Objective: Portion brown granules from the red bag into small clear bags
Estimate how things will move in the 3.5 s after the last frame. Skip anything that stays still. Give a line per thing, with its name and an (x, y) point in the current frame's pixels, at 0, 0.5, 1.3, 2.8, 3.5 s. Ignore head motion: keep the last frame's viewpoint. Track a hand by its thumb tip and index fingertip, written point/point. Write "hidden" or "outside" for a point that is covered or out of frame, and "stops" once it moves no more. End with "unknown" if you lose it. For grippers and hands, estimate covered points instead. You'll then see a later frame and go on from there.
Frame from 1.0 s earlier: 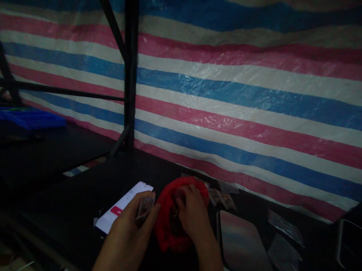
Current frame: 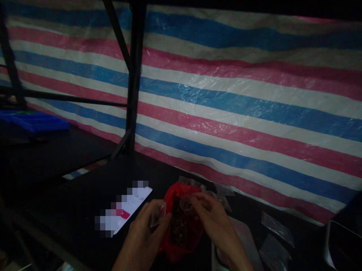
small clear bag with brown granules: (157, 215) (154, 218) (153, 220) (161, 221) (156, 232)
small clear plastic scoop cup: (186, 202) (164, 202) (182, 204) (172, 206) (163, 218)
left hand: (172, 209)/(170, 212) (169, 211)/(168, 208) (166, 212)/(164, 219) (171, 214)/(170, 216) (170, 233)/(162, 200)
right hand: (188, 196)/(185, 198) (166, 212)/(164, 188) (183, 200)/(182, 199) (173, 213)/(170, 200) (156, 228)/(148, 218)

